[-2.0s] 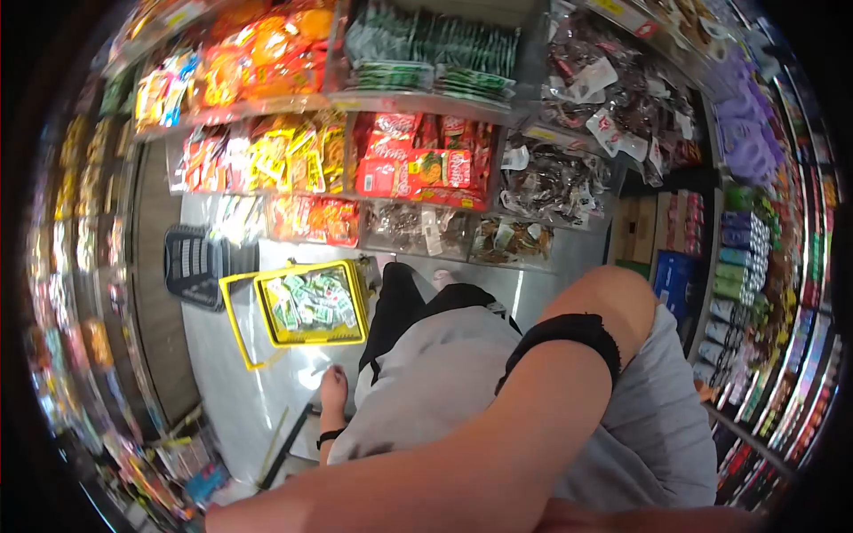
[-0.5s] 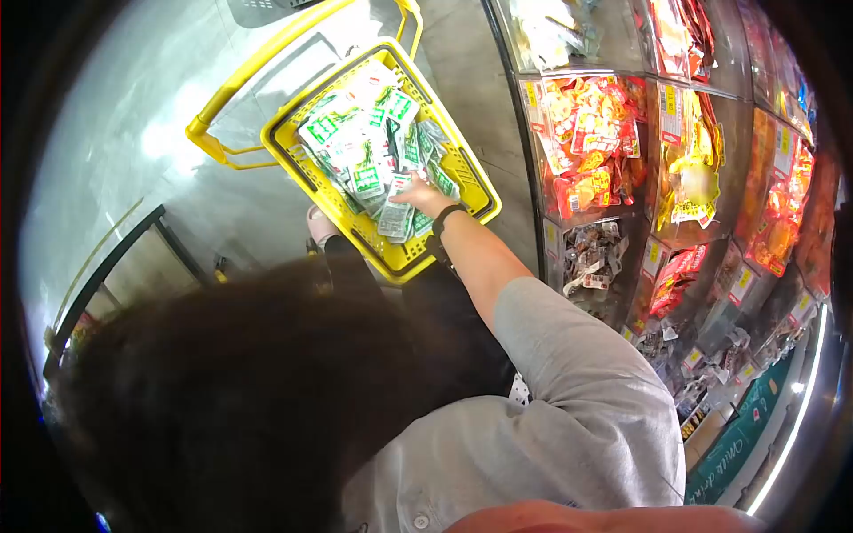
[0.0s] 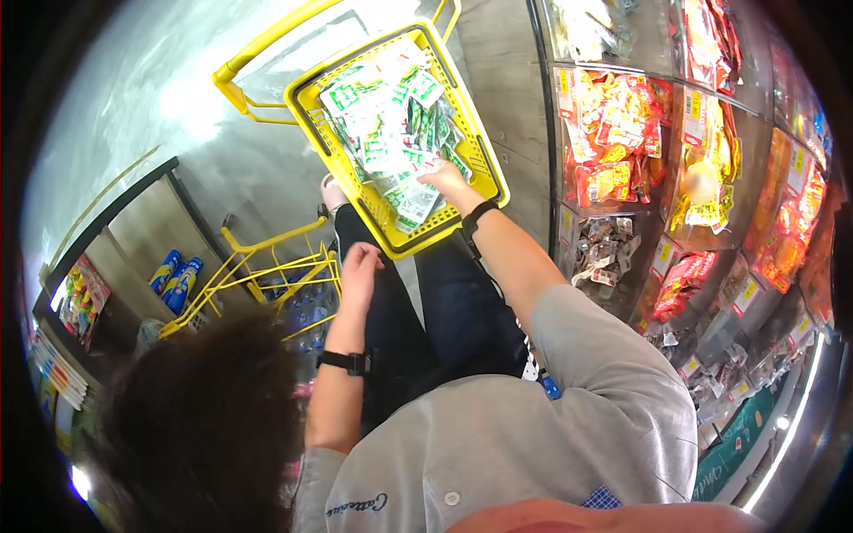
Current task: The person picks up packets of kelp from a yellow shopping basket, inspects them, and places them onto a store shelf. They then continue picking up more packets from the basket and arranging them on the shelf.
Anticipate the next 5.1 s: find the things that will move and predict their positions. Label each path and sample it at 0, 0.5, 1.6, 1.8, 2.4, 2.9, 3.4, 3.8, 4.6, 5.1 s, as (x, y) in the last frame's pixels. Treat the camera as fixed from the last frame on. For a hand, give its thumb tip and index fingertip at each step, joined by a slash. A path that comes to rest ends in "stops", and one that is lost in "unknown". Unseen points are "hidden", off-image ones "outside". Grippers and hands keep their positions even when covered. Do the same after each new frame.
bunch of green and white kelp packets: (412, 187) (428, 179) (386, 163) (417, 217) (443, 268) (436, 212) (456, 255) (369, 239) (313, 188) (583, 224)
green and white kelp packet: hidden hidden (478, 180) (527, 242) (555, 372) (659, 399) (606, 420) (668, 401) (742, 376) (657, 401)
left hand: (374, 250)/(377, 253) (401, 187)/(379, 160) (365, 167)/(362, 147) (405, 238)/(404, 193) (489, 370)/(509, 291) (383, 442)/(403, 271) (450, 474)/(487, 364) (289, 448)/(340, 337) outside/(74, 361) outside/(752, 500)
right hand: (419, 179)/(418, 166) (459, 188)/(451, 170) (486, 159)/(478, 147) (518, 240)/(514, 229) (561, 355)/(562, 329) (713, 398)/(750, 313) (652, 414)/(674, 365) (744, 375)/(771, 327) (796, 355)/(814, 323) (739, 375)/(749, 314)

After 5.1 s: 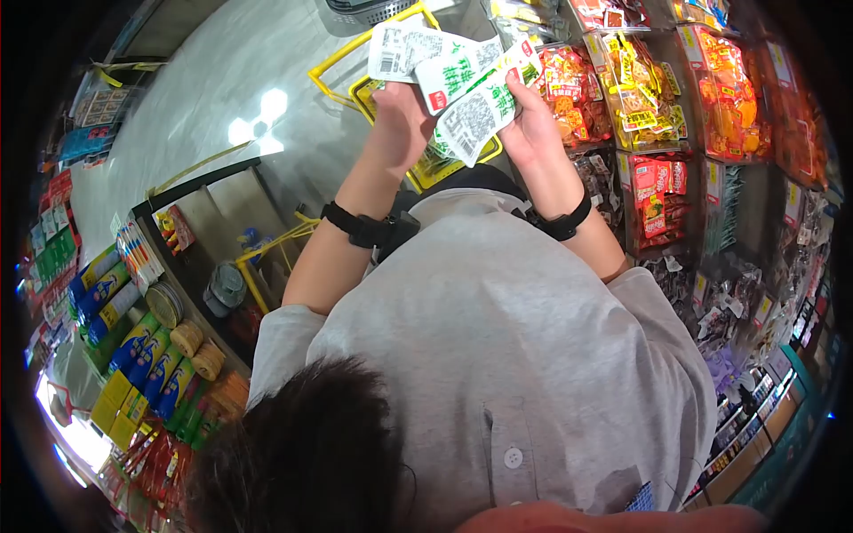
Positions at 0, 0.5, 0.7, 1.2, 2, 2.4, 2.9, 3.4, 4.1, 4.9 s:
bunch of green and white kelp packets: (440, 73) (422, 109) (434, 122) (420, 138) (385, 155) (480, 166) (636, 229) (684, 262) (725, 274) (735, 248)
green and white kelp packet: (485, 109) (492, 124) (480, 128) (457, 134) (478, 147) (529, 180) (643, 235) (684, 268) hidden hidden
left hand: (400, 68)/(436, 48) (390, 84)/(407, 73) (408, 95)/(433, 89) (411, 130)/(431, 112) (382, 135)/(413, 125) (483, 151)/(493, 125) (641, 237)/(652, 219) (684, 260)/(690, 245) (716, 270)/(714, 266) (732, 255)/(748, 239)
right hand: (510, 76)/(502, 59) (486, 95)/(477, 70) (462, 98)/(453, 78) (453, 101)/(454, 85) (463, 199)/(456, 194) (579, 189)/(584, 196) (644, 257)/(650, 250) (681, 280)/(687, 269) (715, 297)/(723, 293) (727, 261)/(729, 252)

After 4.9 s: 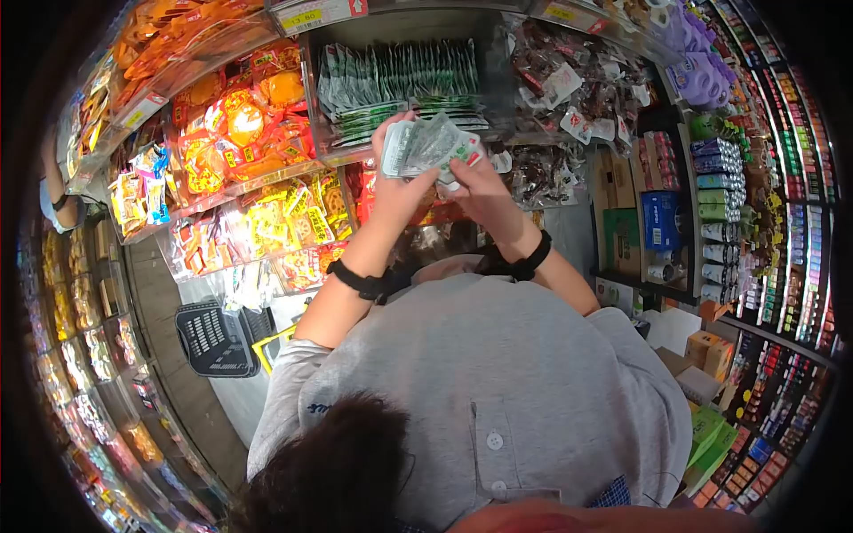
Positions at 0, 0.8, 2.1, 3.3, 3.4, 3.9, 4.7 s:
bunch of green and white kelp packets: (426, 148) (421, 145) (492, 155) (303, 174) (307, 173) (312, 178) (319, 198)
left hand: (433, 169)/(407, 119) (356, 139)/(373, 130) (511, 160)/(516, 146) (295, 202)/(326, 161) (299, 200)/(330, 162) (305, 203)/(337, 173) (323, 225)/(342, 187)
right hand: (452, 161)/(444, 141) (444, 177)/(447, 150) (520, 149)/(507, 89) (376, 68)/(379, 68) (375, 65)/(375, 62) (379, 88)/(387, 94) (363, 64)/(377, 72)

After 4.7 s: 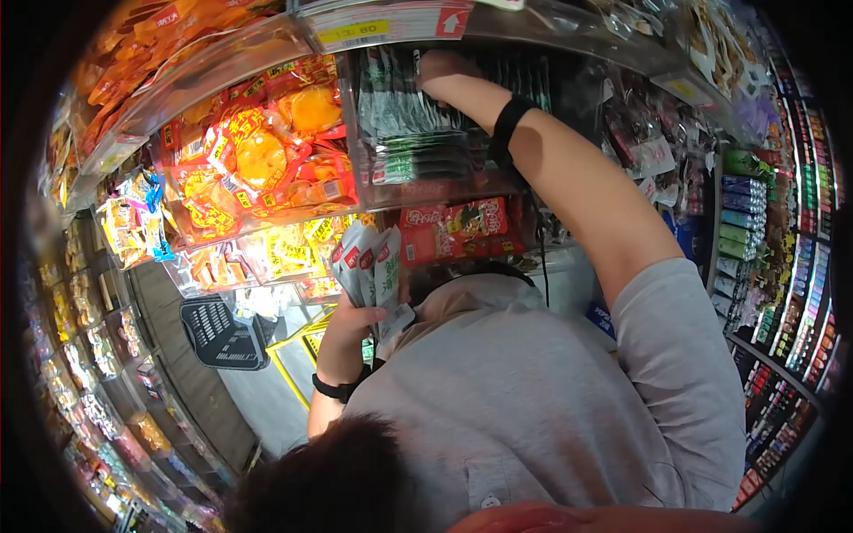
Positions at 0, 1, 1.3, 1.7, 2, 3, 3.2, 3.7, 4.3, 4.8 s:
bunch of green and white kelp packets: (371, 273) (370, 269) (345, 273) (335, 291) (338, 285) (349, 274) (350, 269) (335, 255) (283, 290) (306, 289)
green and white kelp packet: hidden hidden hidden hidden hidden hidden hidden (339, 219) (373, 76) (380, 78)
left hand: (382, 316)/(396, 253) (376, 308)/(391, 250) (349, 304)/(366, 259) (342, 322)/(363, 275) (346, 320)/(367, 273) (360, 298)/(371, 269) (361, 295)/(373, 264) (354, 274)/(350, 238) (287, 320)/(303, 267) (319, 315)/(328, 269)
right hand: (413, 74)/(430, 84) (462, 53)/(448, 60) (418, 154)/(416, 168) (405, 186)/(411, 191) (408, 181)/(403, 175) (370, 78)/(384, 76) (368, 73)/(383, 70) (389, 252)/(397, 243) (372, 94)/(403, 99) (394, 84)/(408, 85)

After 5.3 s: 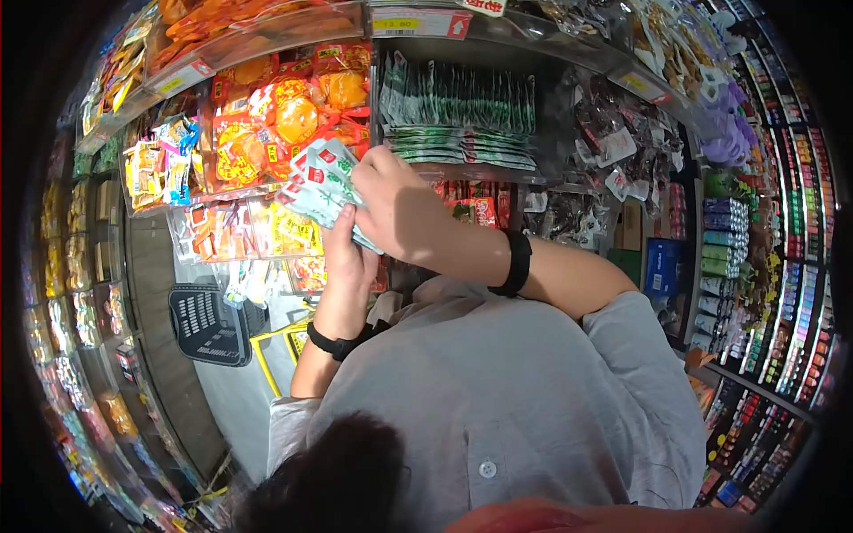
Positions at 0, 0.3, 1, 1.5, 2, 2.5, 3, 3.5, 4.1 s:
bunch of green and white kelp packets: (331, 191) (314, 194) (302, 233) (320, 217) (325, 210) (331, 228) (334, 235) (328, 232) (326, 232)
left hand: (350, 208)/(345, 183) (327, 224)/(329, 189) (281, 262)/(318, 219) (300, 251)/(352, 215) (307, 230)/(351, 206) (310, 259)/(348, 228) (317, 255)/(353, 222) (316, 253)/(347, 221) (312, 254)/(343, 220)
right hand: (362, 210)/(366, 185) (357, 235)/(354, 207) (347, 199)/(343, 190) (414, 71)/(427, 83) (381, 79)/(399, 78) (390, 76)/(409, 80) (411, 91)/(416, 94) stops

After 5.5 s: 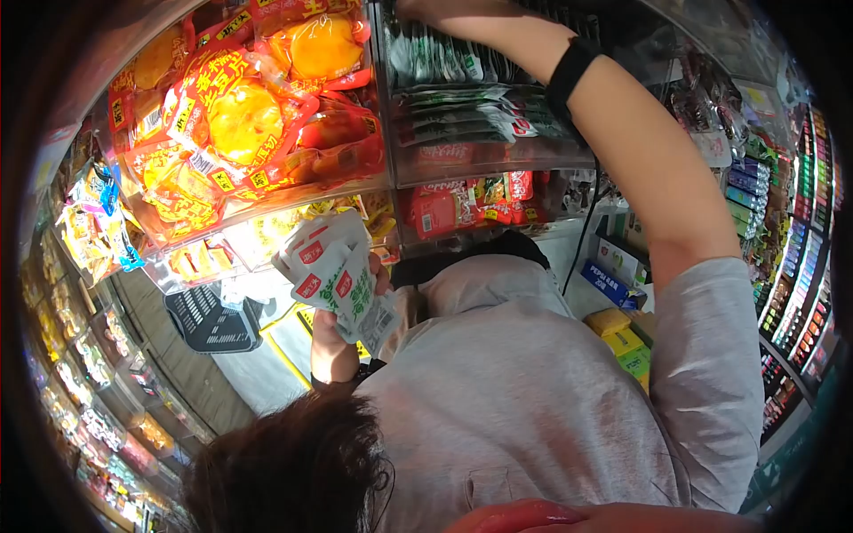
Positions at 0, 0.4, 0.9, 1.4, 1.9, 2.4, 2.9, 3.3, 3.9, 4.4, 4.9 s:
bunch of green and white kelp packets: (336, 277) (340, 274) (348, 270) (349, 274) (352, 283) (353, 292) (293, 284) (319, 307) (325, 297) (322, 298) (351, 316)
green and white kelp packet: hidden hidden hidden (391, 44) (401, 63) (398, 248) (315, 303) (342, 324) (348, 319) (344, 318) (376, 334)
left hand: (328, 320)/(357, 250) (331, 311)/(355, 243) (334, 311)/(363, 240) (339, 315)/(361, 243) (341, 326)/(364, 250) (367, 323)/(369, 254) (286, 302)/(322, 269) (300, 292)/(325, 277) (303, 295)/(329, 260) (303, 324)/(332, 267) (332, 349)/(363, 271)
right hand: (408, 3)/(413, 14) (411, 6)/(406, 13) (414, 39)/(397, 26) (367, 21)/(380, 3) (372, 82)/(410, 35) (414, 307)/(398, 213) (374, 381)/(370, 314) (420, 37)/(404, 35) (408, 40)/(413, 40) (415, 41)/(405, 36) (433, 75)/(421, 24)

